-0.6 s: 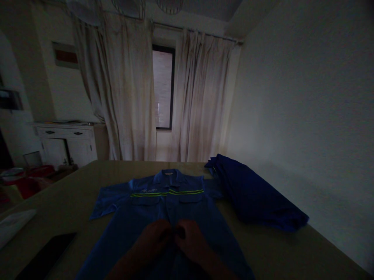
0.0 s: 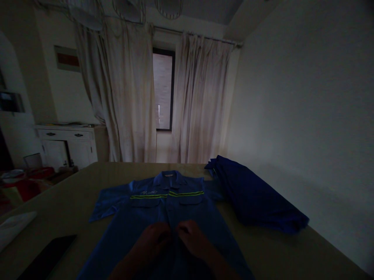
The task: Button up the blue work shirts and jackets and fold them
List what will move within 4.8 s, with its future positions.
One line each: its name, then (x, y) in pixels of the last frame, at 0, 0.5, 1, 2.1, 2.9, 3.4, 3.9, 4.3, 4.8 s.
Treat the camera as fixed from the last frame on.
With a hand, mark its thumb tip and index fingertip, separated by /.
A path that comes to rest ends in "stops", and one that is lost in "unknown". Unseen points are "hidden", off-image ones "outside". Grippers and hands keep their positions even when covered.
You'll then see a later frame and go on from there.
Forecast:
left hand: (167, 237)/(169, 240) (167, 236)/(167, 237) (169, 237)/(168, 232) (168, 214)/(170, 202) (163, 221)/(163, 225) (166, 272)/(170, 259) (167, 266)/(169, 259) (166, 268)/(169, 265) (168, 267)/(170, 270)
right hand: (180, 231)/(174, 232) (177, 236)/(172, 232) (173, 240)/(172, 238) (173, 215)/(172, 204) (165, 276)/(173, 255) (183, 246)/(182, 254) (178, 257)/(173, 247) (181, 260)/(175, 252) (178, 261)/(172, 252)

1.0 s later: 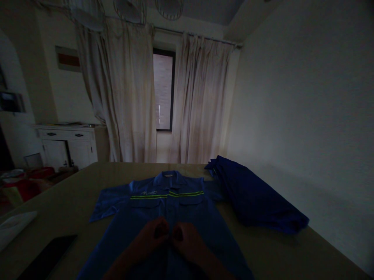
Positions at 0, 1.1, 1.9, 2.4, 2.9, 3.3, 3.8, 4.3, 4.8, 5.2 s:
left hand: (169, 237)/(168, 232) (168, 214)/(170, 203) (163, 221)/(163, 225) (166, 272)/(170, 259) (167, 266)/(169, 259) (166, 268)/(168, 265) (168, 267)/(169, 270) (168, 267)/(170, 266) unknown
right hand: (173, 240)/(172, 238) (172, 215)/(172, 204) (165, 275)/(173, 255) (183, 246)/(182, 254) (178, 257)/(173, 247) (181, 260)/(175, 252) (178, 261)/(172, 252) (179, 261)/(173, 253) (180, 267)/(180, 267) (175, 272)/(177, 267)

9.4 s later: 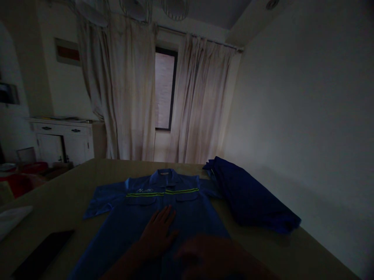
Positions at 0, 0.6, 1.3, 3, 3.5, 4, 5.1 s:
light blue work shirt with yellow stripes: (162, 224) (162, 224) (161, 220) (157, 226) (158, 229) (162, 235) (159, 241)
left hand: (178, 232)/(177, 212) (170, 214)/(172, 203) (141, 182)/(141, 179) unknown

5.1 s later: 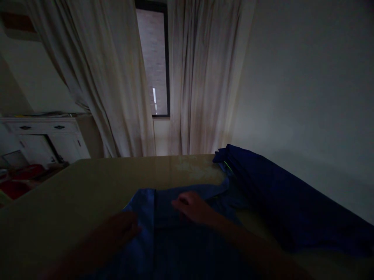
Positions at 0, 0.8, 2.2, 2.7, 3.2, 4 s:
light blue work shirt with yellow stripes: (168, 251) (168, 251) (176, 262) (172, 265) (173, 270) (176, 278)
left hand: (136, 227)/(131, 232) (191, 218)/(189, 198) (197, 201)/(202, 198) (196, 208)/(196, 203) (201, 202)/(199, 193) (198, 208)/(195, 195)
right hand: (172, 202)/(177, 211) (239, 214)/(233, 202) (235, 222)/(225, 206) (224, 228)/(219, 211) (220, 232)/(213, 210) (215, 240)/(209, 216)

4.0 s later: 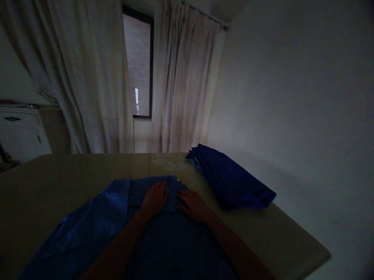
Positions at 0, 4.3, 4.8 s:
light blue work shirt with yellow stripes: (143, 237) (143, 237) (143, 229)
right hand: (176, 208)/(175, 194) (199, 253)/(191, 236) unknown

